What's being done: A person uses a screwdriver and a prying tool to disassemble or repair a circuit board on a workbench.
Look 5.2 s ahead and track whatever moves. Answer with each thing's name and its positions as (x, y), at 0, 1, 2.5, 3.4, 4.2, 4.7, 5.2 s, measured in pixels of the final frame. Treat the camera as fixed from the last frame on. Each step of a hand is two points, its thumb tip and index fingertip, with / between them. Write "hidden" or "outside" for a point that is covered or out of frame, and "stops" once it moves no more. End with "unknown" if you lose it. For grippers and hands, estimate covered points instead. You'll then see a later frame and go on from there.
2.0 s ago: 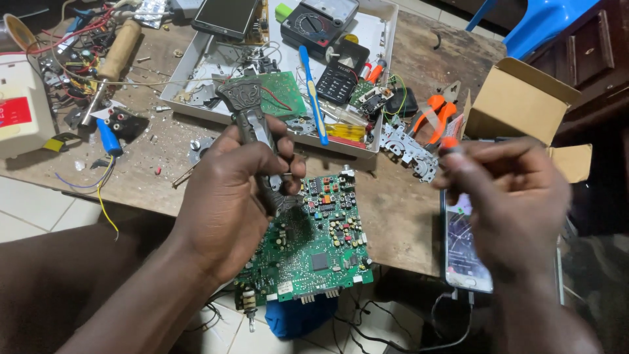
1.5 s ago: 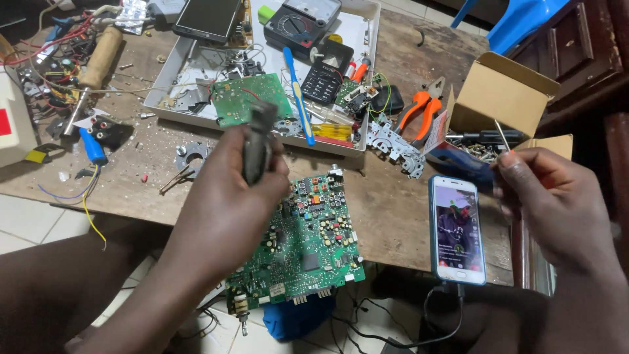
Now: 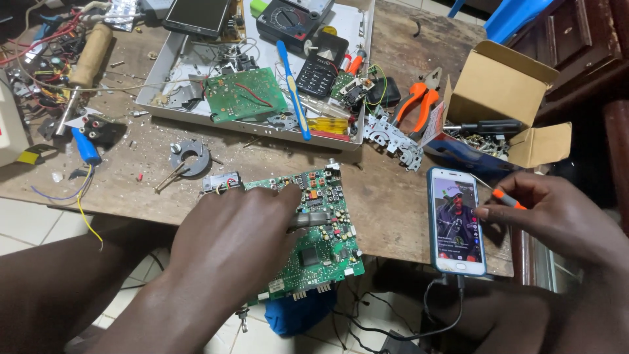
orange and grey screwdriver: (504, 198) (504, 194) (397, 175) (388, 178) (379, 177) (378, 175) (373, 176)
engraved grey hair trimmer body: (303, 220) (278, 194) (299, 195) (298, 183) (291, 187) (287, 189) (282, 199)
large green circuit board with components: (300, 241) (281, 222) (296, 230) stops
left hand: (290, 235)/(278, 214) (264, 219)/(248, 205) (296, 155)/(309, 167) (300, 160)/(321, 142) (297, 160)/(315, 172) (293, 159)/(309, 169) (295, 156)/(305, 160)
right hand: (477, 214)/(483, 215) (472, 199)/(491, 214) (383, 169)/(396, 169) (370, 174)/(368, 186) (360, 178)/(376, 160) (360, 174)/(380, 167) (355, 178)/(380, 160)

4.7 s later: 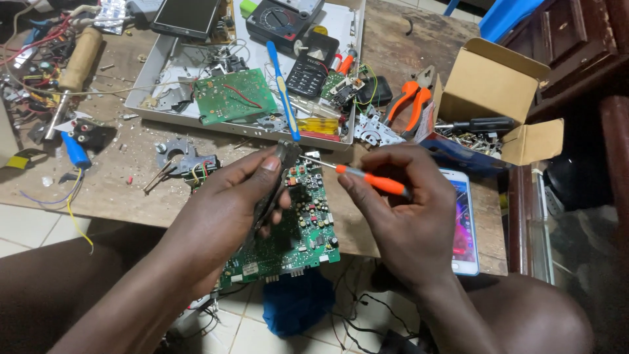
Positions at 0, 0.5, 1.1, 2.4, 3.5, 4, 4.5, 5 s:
orange and grey screwdriver: (362, 176) (356, 177) (366, 175) (381, 154) (352, 179) (327, 185) (335, 181) (484, 161)
engraved grey hair trimmer body: (272, 191) (268, 201) (264, 200) (274, 175) (246, 163) (232, 157) (228, 156) (225, 169)
left hand: (277, 160)/(295, 171) (279, 157)/(291, 161) (268, 149)/(279, 164) (305, 188)/(298, 191) (296, 168)/(269, 169) (281, 155)/(248, 159) (271, 145)/(261, 146) (258, 139)/(252, 138)
right hand: (344, 175)/(364, 168) (338, 180)/(362, 161) (346, 177)/(370, 159) (388, 157)/(394, 160) (336, 189)/(332, 184) (316, 189)/(311, 181) (321, 189)/(325, 185) (448, 189)/(465, 190)

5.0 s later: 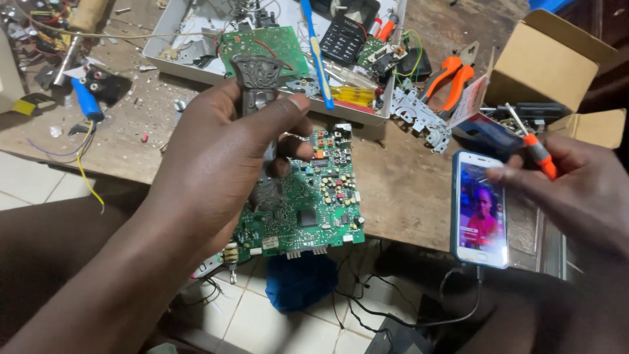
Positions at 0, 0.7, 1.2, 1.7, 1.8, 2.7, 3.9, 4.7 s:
orange and grey screwdriver: (537, 150) (520, 177) (547, 160) (503, 134) (483, 148) (419, 162) (394, 160) (388, 158)
engraved grey hair trimmer body: (262, 133) (272, 136) (285, 134) (316, 166) (321, 168) (317, 186) (299, 173) (297, 174)
left hand: (304, 100)/(295, 99) (296, 116)/(294, 106) (303, 108)/(309, 109) (320, 118)/(333, 148) (323, 120)/(339, 151) (324, 127)/(338, 160) (310, 117)/(322, 138) (309, 122)/(320, 145)
right hand: (489, 177)/(509, 180) (486, 219)/(518, 208) (504, 172)/(519, 186) (508, 145)/(483, 131) (470, 159)/(473, 131) (407, 158)/(412, 155) (373, 168)/(381, 142) (403, 145)/(386, 155)

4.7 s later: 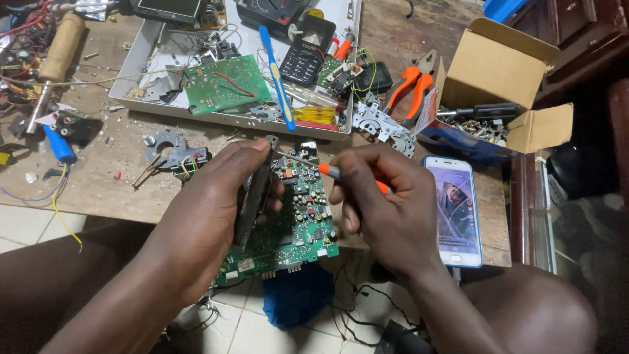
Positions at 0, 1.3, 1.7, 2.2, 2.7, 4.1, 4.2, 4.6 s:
engraved grey hair trimmer body: (255, 195) (240, 180) (236, 174) (241, 182) (252, 190) (238, 189) stops
left hand: (261, 145)/(275, 166) (278, 149)/(263, 143) (275, 160)/(257, 138) (288, 168)/(270, 153) (307, 183)/(291, 166) (268, 138)/(261, 158) (268, 138)/(261, 155) (254, 134)/(252, 148)
right hand: (347, 159)/(336, 169) (326, 178)/(343, 166) (323, 184)/(339, 171) (307, 186)/(307, 166) (306, 193)/(305, 191) (313, 176)/(312, 169) (314, 177)/(312, 169) (318, 167)/(317, 155)

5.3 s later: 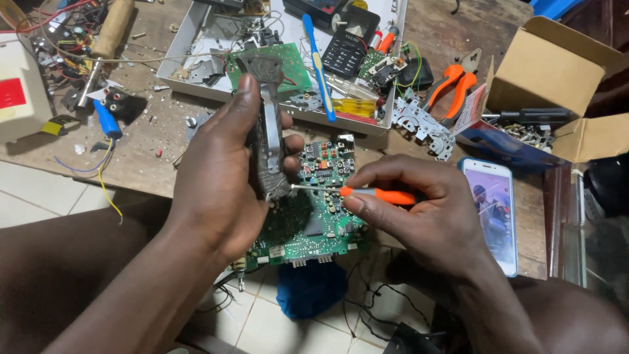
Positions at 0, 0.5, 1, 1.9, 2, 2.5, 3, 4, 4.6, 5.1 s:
orange and grey screwdriver: (364, 194) (366, 194) (345, 201) (328, 215) (326, 210) (331, 209) (333, 207) (341, 206) (347, 203) (373, 182)
engraved grey hair trimmer body: (268, 130) (248, 120) (254, 117) (276, 137) (276, 132) (266, 121) (266, 123) (266, 121) (264, 117) (247, 119)
left hand: (248, 80)/(271, 103) (205, 68)/(272, 59) (211, 71)/(266, 59) (264, 94)/(298, 88) (265, 84)/(296, 86) (247, 75)/(283, 60) (247, 73)/(286, 63) (241, 74)/(274, 70) (234, 67)/(261, 79) (225, 59)/(247, 43)
right hand: (347, 202)/(350, 188) (351, 199)/(353, 188) (334, 206)/(333, 194) (313, 225)/(325, 218) (326, 211)/(325, 215) (306, 221)/(321, 200) (325, 199)/(325, 205) (320, 210)/(333, 195) (325, 208)/(342, 191) (354, 185)/(368, 173)

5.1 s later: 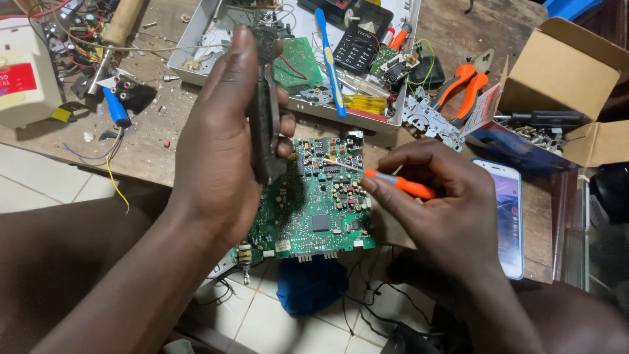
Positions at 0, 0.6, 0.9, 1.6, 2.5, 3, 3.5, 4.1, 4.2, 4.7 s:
orange and grey screwdriver: (385, 179) (407, 169) (407, 172) (406, 173) (420, 160) (411, 166) (429, 157) (425, 153) (430, 151) (474, 141)
engraved grey hair trimmer body: (262, 110) (279, 112) (309, 135) (337, 158) (325, 145) (332, 169) (349, 171) (344, 171) (342, 171) (319, 151)
grey trimmer casing half: hidden hidden hidden hidden hidden hidden (356, 181) (356, 178) (359, 176) (401, 151)
left hand: (246, 47)/(264, 33) (320, 131)/(293, 133) (339, 158)/(320, 156) (355, 181)/(348, 159) (354, 161)/(343, 160) (314, 126)/(349, 140) (343, 142)/(368, 138) (338, 139)/(355, 142) (336, 139)/(352, 131) (304, 118)/(336, 115)
right hand: (366, 181)/(380, 170) (390, 171)/(402, 163) (391, 175)/(401, 167) (392, 175)/(400, 168) (416, 152)/(414, 158) (344, 181)/(373, 187) (364, 177)/(413, 189) (363, 171)/(409, 182) (369, 168)/(416, 178) (411, 160)/(462, 173)

